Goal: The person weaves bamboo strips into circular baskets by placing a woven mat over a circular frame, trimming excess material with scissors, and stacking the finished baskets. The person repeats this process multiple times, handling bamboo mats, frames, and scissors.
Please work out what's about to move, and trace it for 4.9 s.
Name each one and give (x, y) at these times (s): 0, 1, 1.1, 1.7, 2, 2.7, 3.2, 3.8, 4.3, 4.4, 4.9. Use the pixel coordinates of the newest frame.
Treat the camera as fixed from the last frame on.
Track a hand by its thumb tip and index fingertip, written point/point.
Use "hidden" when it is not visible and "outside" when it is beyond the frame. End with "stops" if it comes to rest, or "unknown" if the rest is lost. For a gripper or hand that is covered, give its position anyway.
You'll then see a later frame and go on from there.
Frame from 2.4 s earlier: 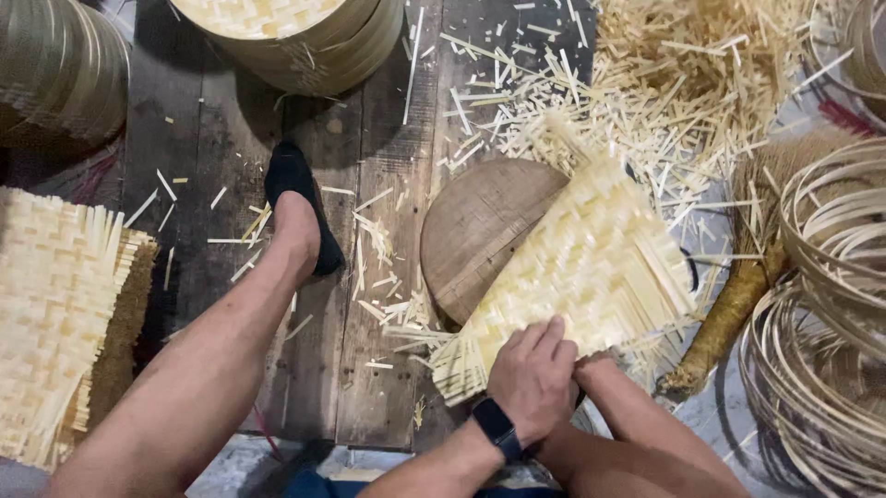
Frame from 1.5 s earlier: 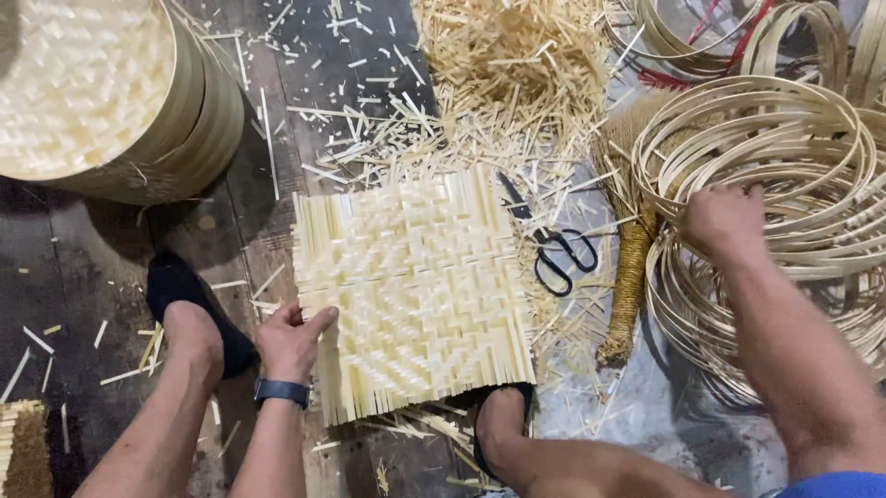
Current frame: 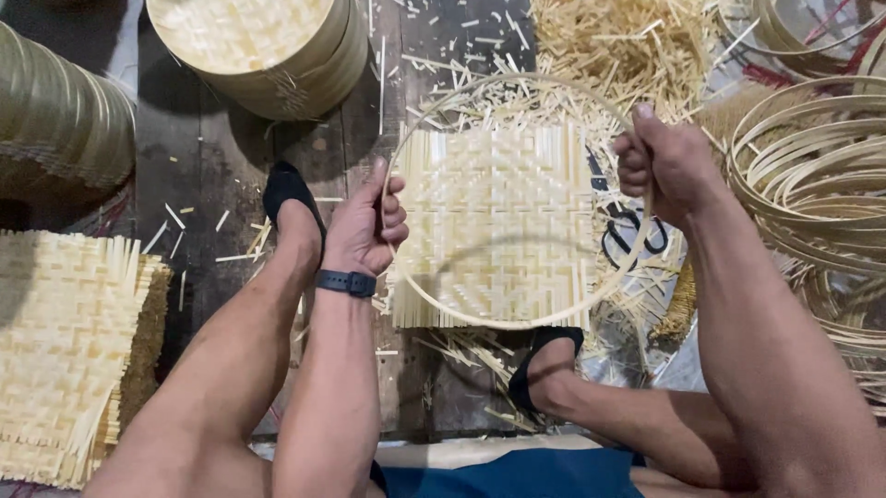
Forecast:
woven bamboo mat: (491, 225) (491, 225) (491, 225) (491, 225) (491, 225) (497, 221) (484, 237) (472, 255) (482, 218) (482, 218) (512, 219)
thin bamboo hoop: (519, 201) (488, 230) (490, 231) (489, 235) (494, 234) (498, 222) (486, 238) (474, 257) (479, 223) (479, 223) (510, 214)
left hand: (378, 161)/(391, 188) (403, 235)/(397, 230) (404, 233)/(398, 228) (405, 238)/(400, 235) (434, 188)/(421, 163) (490, 129)/(484, 143) (485, 155)/(467, 171) (428, 174)/(422, 191) (358, 193)/(359, 218) (369, 201)/(377, 220) (369, 179)/(399, 168)
right hand: (637, 102)/(638, 153) (568, 218)/(579, 211) (568, 219)/(577, 213) (571, 225)/(575, 220) (544, 231)/(556, 211) (506, 135)/(506, 138) (545, 163)/(541, 197) (536, 182)/(542, 197) (634, 190)/(637, 211) (592, 206)/(597, 216) (652, 190)/(607, 183)

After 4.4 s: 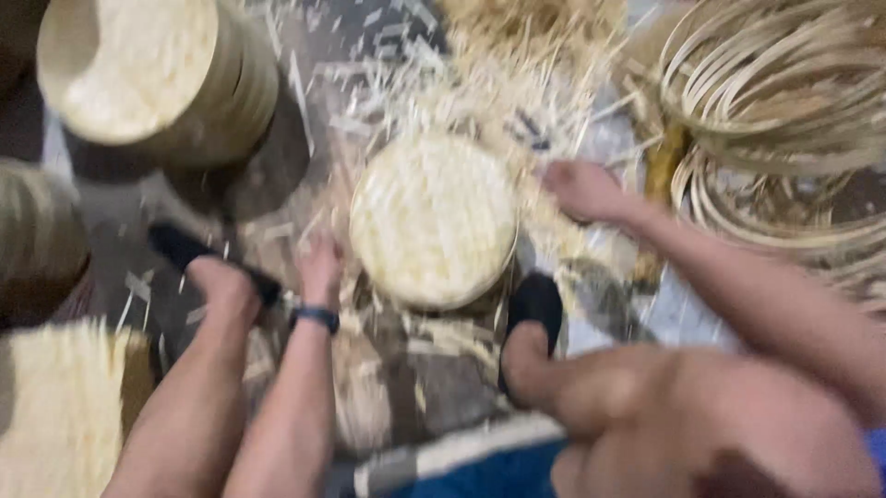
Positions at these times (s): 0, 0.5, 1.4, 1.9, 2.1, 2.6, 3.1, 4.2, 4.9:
woven bamboo mat: (433, 219) (455, 219) (419, 234) (418, 233) (419, 232) (427, 245) (427, 245) (431, 247) (429, 236)
thin bamboo hoop: (433, 224) (454, 213) (419, 236) (422, 237) (421, 235) (427, 247) (426, 247) (431, 250) (428, 239)
round wooden mold: hidden (446, 186) (420, 236) (422, 237) (421, 235) (427, 247) (427, 248) (431, 250) (428, 239)
large black scissors: (543, 147) (543, 147) (546, 187) (506, 190) (522, 180) (519, 189) (503, 190) (482, 190) (511, 215)
left hand: (323, 234)/(339, 249) (301, 221)/(334, 198) (472, 207)/(399, 196) (478, 249)/(446, 192) (474, 260)/(452, 194) (465, 291)/(474, 226) (483, 250)/(432, 227) (466, 297)/(453, 249) (474, 222)/(400, 214)
right hand: (541, 177)/(552, 184) (593, 146)/(551, 148) (551, 236)/(548, 228) (527, 220)/(550, 190) (545, 185)/(564, 183) (538, 186)/(559, 181) (530, 202)/(551, 182) (514, 201)/(526, 180) (538, 235)/(557, 225)

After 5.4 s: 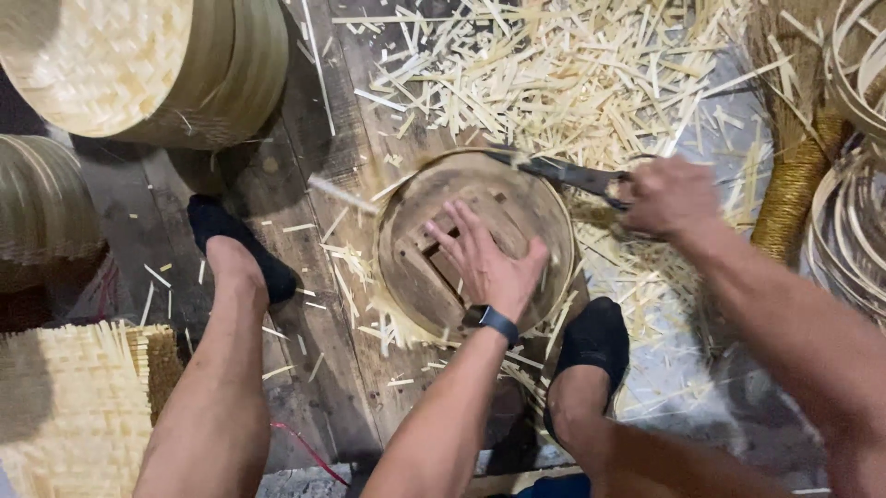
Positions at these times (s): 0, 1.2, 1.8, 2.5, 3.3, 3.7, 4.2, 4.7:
thin bamboo hoop: (475, 246) (466, 250) (469, 248) (471, 259) (479, 260) (473, 266) (481, 259) (482, 249)
round wooden mold: (475, 246) (466, 251) (469, 249) (471, 259) (479, 260) (473, 266) (490, 260) (482, 249)
large black scissors: (579, 177) (577, 173) (540, 170) (573, 171) (539, 167) (658, 120) (679, 137) (679, 137)
left hand: (531, 237)/(450, 196) (524, 228)/(443, 223) (533, 265)/(468, 221) (501, 316)/(488, 246) (480, 319)/(508, 269) (494, 283)/(486, 268) (537, 178)/(525, 172) (440, 159)/(433, 169)
right hand: (621, 196)/(646, 200) (607, 190)/(646, 180) (564, 186)/(609, 169) (625, 187)/(642, 178) (568, 182)/(606, 155) (671, 170)/(705, 153) (565, 253)/(576, 261) (581, 232)/(582, 241)

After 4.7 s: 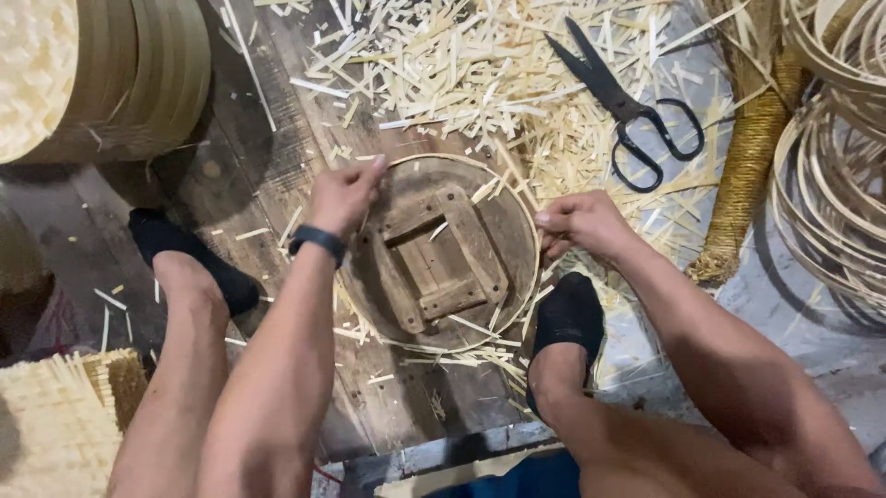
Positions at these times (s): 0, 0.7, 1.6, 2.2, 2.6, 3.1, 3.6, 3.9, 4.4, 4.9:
woven bamboo mat: hidden hidden hidden hidden hidden (451, 233) (341, 216) (406, 225) (436, 236) (386, 310)
thin bamboo hoop: (438, 252) (456, 276) (445, 246) (431, 244) (402, 267) (437, 272) (342, 214) (405, 226) (431, 244) (385, 312)
round wooden mold: (438, 252) (454, 280) (438, 260) (415, 267) (356, 328) (461, 428) (448, 325) (488, 317) (446, 367) outside
large black scissors: (626, 108) (626, 108) (626, 108) (626, 108) (626, 108) (626, 108) (626, 108) (626, 108) (626, 108) (625, 128)
left hand: (383, 163)/(380, 174) (370, 193)/(369, 198) (361, 289)/(368, 285) (422, 323)/(413, 320) (399, 327)/(376, 317) (413, 340)/(375, 271) (160, 202)/(214, 234) (253, 184)/(284, 231) (502, 340)/(506, 311) (394, 454)/(417, 413)
right hand: (537, 222)/(539, 231) (578, 209)/(604, 195) (543, 209)/(546, 202) (524, 253)/(532, 250) (474, 244)/(495, 191) (623, 219)/(575, 180) (534, 234)/(498, 222) (564, 259)/(537, 270) (513, 113)/(534, 55) (643, 190)/(673, 136)

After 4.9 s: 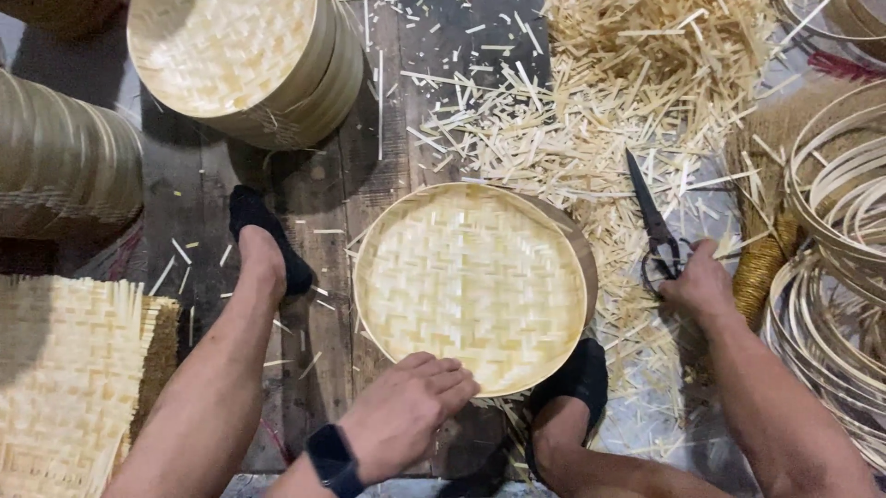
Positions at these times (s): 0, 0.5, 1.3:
woven bamboo mat: (469, 289) (479, 296) (493, 304)
thin bamboo hoop: (469, 289) (479, 296) (493, 304)
large black scissors: (659, 232) (664, 319) (618, 271)
left hand: (440, 413)/(470, 382) (435, 422)/(470, 391) (429, 425)/(474, 403)
right hand: (666, 286)/(696, 250) (665, 354)/(702, 348) (640, 311)/(666, 290)

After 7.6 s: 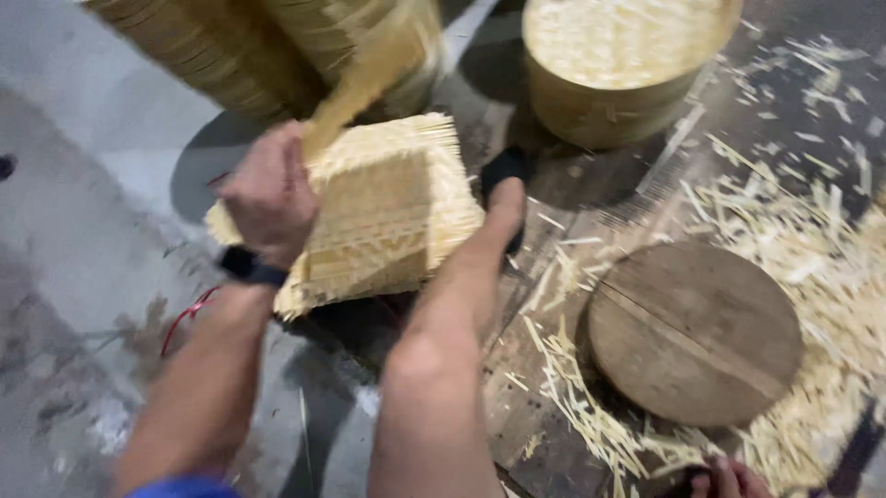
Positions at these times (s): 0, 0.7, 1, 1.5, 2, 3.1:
woven bamboo mat: (363, 83) (688, 377) (679, 367) (715, 358) (702, 360) (659, 373)
left hand: (307, 154)/(310, 158) (597, 331)/(574, 305) (583, 325)/(569, 317) (622, 347)/(610, 350) (598, 336)/(584, 323) (600, 341)/(566, 288)
right hand: (719, 451)/(706, 458) (771, 450)/(773, 457) (773, 442)/(792, 445) (679, 411)/(704, 372) (673, 416)/(696, 378) outside

